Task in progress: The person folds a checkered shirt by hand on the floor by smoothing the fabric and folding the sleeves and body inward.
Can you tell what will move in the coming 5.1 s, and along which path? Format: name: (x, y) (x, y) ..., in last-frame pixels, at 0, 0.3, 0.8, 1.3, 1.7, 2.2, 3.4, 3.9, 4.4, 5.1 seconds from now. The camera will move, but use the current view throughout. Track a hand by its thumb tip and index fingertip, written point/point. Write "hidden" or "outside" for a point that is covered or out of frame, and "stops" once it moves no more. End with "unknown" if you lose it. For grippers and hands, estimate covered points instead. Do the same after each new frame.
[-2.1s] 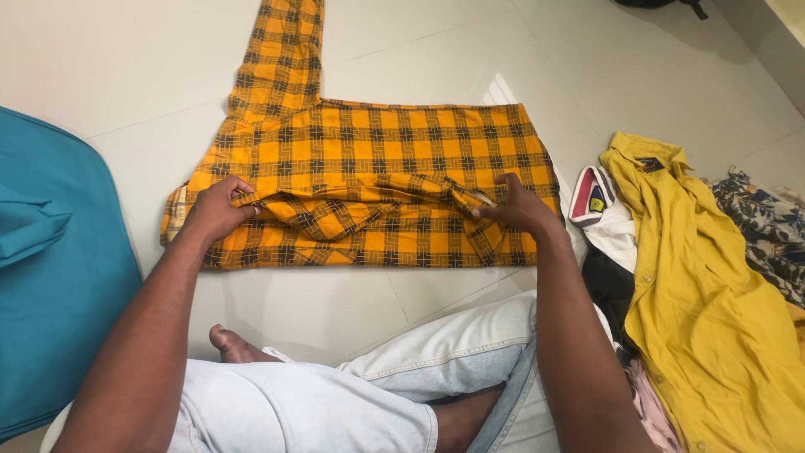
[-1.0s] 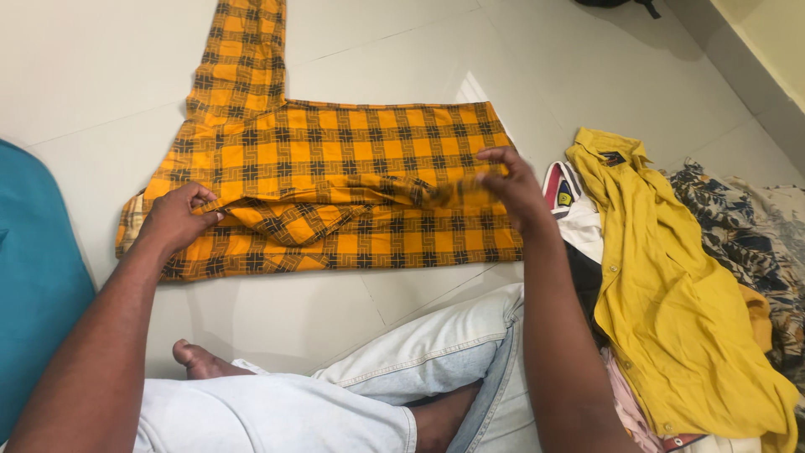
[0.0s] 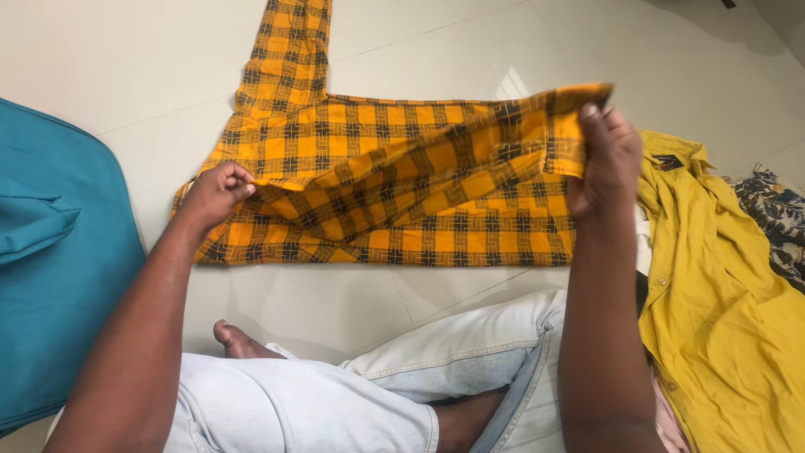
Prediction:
left hand: (255, 190)/(254, 186) (263, 199)/(259, 188) (285, 195)/(277, 186) (277, 182)/(278, 187) (282, 192)/(269, 190) (301, 213)/(288, 223) (277, 204)/(275, 207) (296, 221)/(283, 212) (395, 254)/(392, 213) (310, 211)/(288, 180)
right hand: (579, 123)/(575, 127) (531, 165)/(530, 177) (563, 127)/(558, 129) (578, 126)/(551, 113) (523, 206)/(527, 204) (519, 209)/(531, 193) (516, 211)/(521, 203) (454, 220)/(452, 206) (416, 226)/(414, 190) (404, 235)/(396, 200)

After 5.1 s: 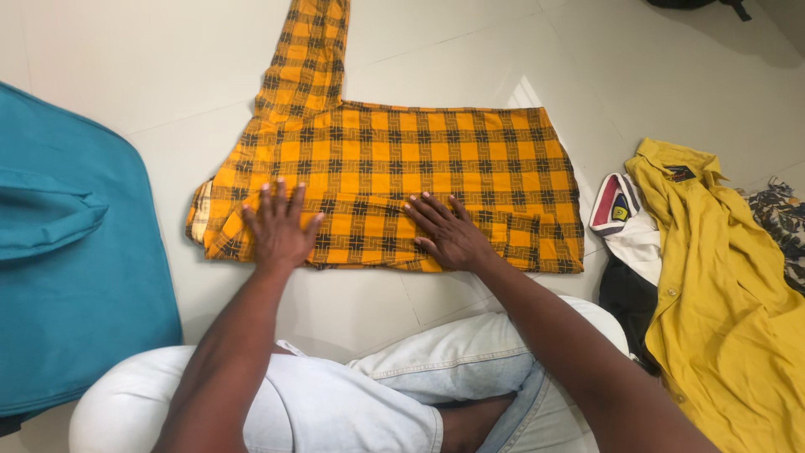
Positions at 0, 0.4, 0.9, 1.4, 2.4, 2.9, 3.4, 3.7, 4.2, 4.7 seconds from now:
left hand: (325, 216)/(304, 185) (379, 229)/(360, 191) (296, 233)/(287, 237) (317, 251)/(311, 257) (310, 231)/(301, 239) (306, 229)/(298, 241) (314, 240)/(302, 247) (317, 252)/(306, 250) (344, 225)/(329, 204) (356, 244)/(341, 205)
right hand: (415, 240)/(407, 206) (414, 242)/(407, 206) (415, 240)/(408, 206) (414, 239)/(407, 205) (415, 242)/(407, 206) (420, 241)/(408, 209) (420, 236)/(410, 207) (416, 233)/(409, 200) (399, 246)/(394, 208) (498, 200)/(503, 172)

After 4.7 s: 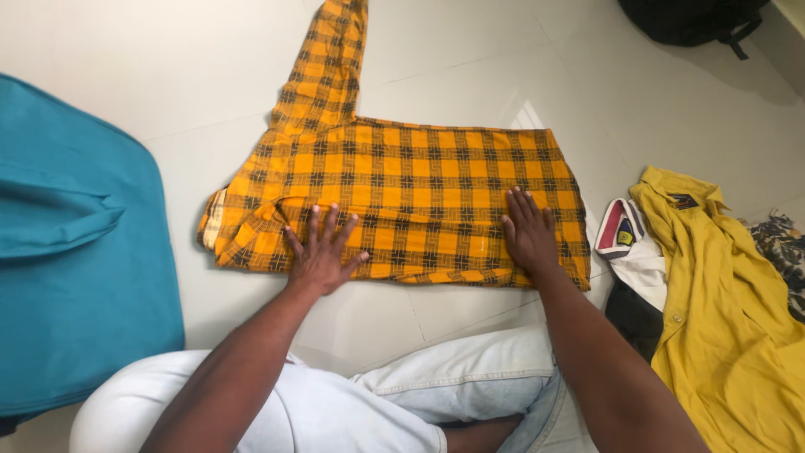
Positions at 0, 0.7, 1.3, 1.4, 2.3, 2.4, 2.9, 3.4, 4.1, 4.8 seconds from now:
left hand: (364, 254)/(351, 215) (318, 228)/(282, 205) (386, 248)/(373, 211) (387, 247)/(374, 209) (311, 206)/(288, 177) (349, 214)/(330, 183) (392, 241)/(380, 205) (390, 241)/(378, 206) (393, 242)/(383, 206) (395, 242)/(384, 206)
right hand: (504, 217)/(508, 191) (506, 216)/(513, 191) (504, 211)/(514, 186) (505, 209)/(515, 184) (445, 240)/(450, 207) (444, 242)/(449, 208) (484, 227)/(498, 196) (531, 210)/(547, 188) (499, 140)/(505, 119) (534, 172)/(545, 146)

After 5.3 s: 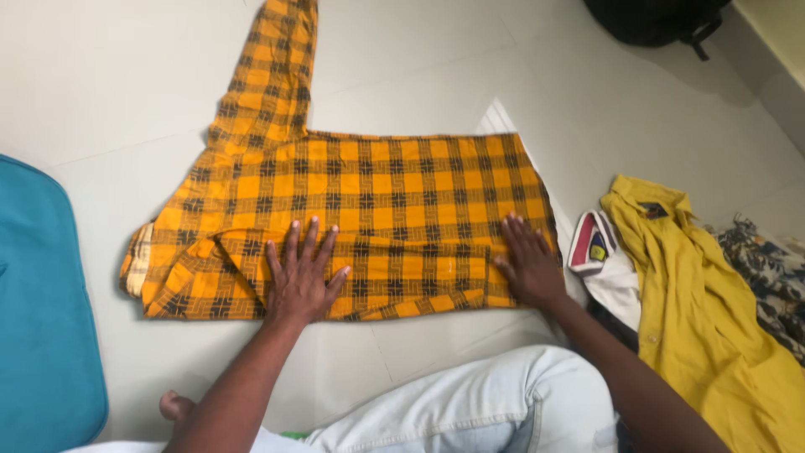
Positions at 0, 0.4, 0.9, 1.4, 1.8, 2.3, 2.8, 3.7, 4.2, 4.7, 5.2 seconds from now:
left hand: (345, 269)/(331, 229) (343, 267)/(329, 227) (345, 268)/(330, 228) (347, 267)/(332, 227) (333, 272)/(316, 237) (273, 296)/(253, 287) (274, 293)/(267, 292) (264, 262)/(257, 267) (209, 239)/(204, 231) (209, 225)/(207, 225) (203, 223)/(211, 217)
right hand: (505, 250)/(515, 214) (517, 259)/(522, 225) (476, 273)/(483, 231) (408, 302)/(399, 258) (411, 293)/(408, 260) (450, 258)/(453, 237) (444, 249)/(451, 247) (420, 260)/(419, 228) (372, 298)/(360, 260) stops

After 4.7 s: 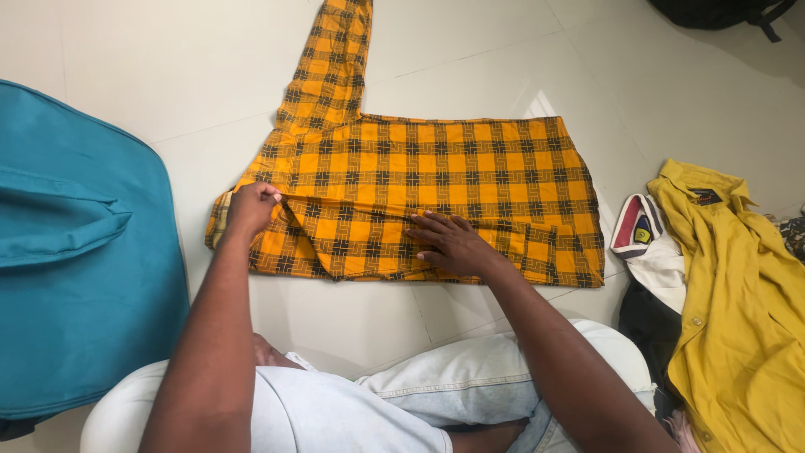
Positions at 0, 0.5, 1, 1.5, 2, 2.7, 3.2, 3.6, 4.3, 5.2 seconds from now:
orange checkered shirt: (400, 195) (401, 196) (400, 196) (398, 195) (393, 194) (384, 196) (388, 189) (390, 193) (398, 196) (388, 211)
left hand: (277, 197)/(275, 198) (273, 193)/(279, 190) (285, 210)/(288, 198) (312, 200)/(306, 176) (327, 212)/(292, 186) (375, 237)/(351, 201) (377, 234)/(353, 198) (374, 233)/(350, 199) (380, 236)/(357, 201) (283, 196)/(258, 181)
right hand: (418, 257)/(408, 230) (418, 257)/(409, 230) (418, 258)/(409, 231) (414, 254)/(408, 222) (415, 252)/(406, 223) (460, 233)/(459, 201) (474, 231)/(475, 199) (459, 229)/(468, 191) (413, 249)/(421, 214) (546, 157)/(550, 154)

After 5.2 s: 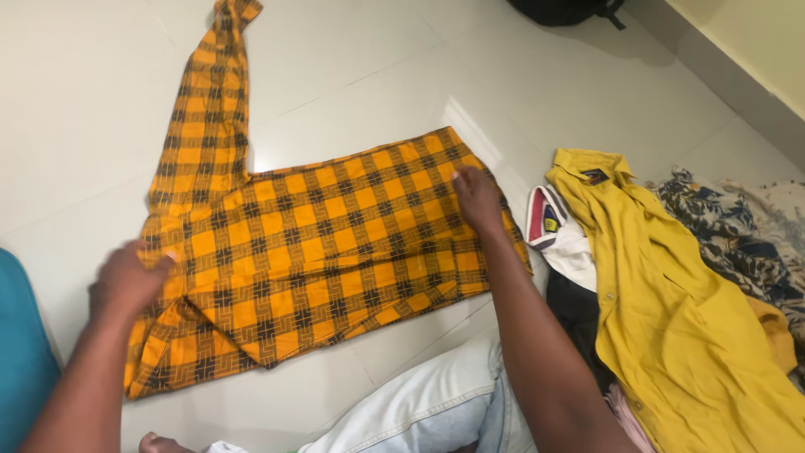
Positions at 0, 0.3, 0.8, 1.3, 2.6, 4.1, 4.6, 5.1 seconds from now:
orange checkered shirt: (308, 252) (308, 252) (308, 251) (313, 255) (319, 290) (323, 283) (323, 285) (316, 288)
left hand: (175, 259)/(143, 245) (159, 226)/(121, 219) (161, 196)/(134, 193) (121, 213)/(110, 210) (128, 339)/(129, 323) (120, 282)/(97, 272) (139, 305)/(116, 263) (144, 296)/(134, 279)
right hand: (454, 176)/(459, 170) (464, 137)/(473, 131) (438, 127)/(447, 130) (475, 148)/(484, 139) (496, 242)/(499, 238) (493, 247)/(486, 220) (490, 241)/(487, 218) (479, 217)/(482, 199)

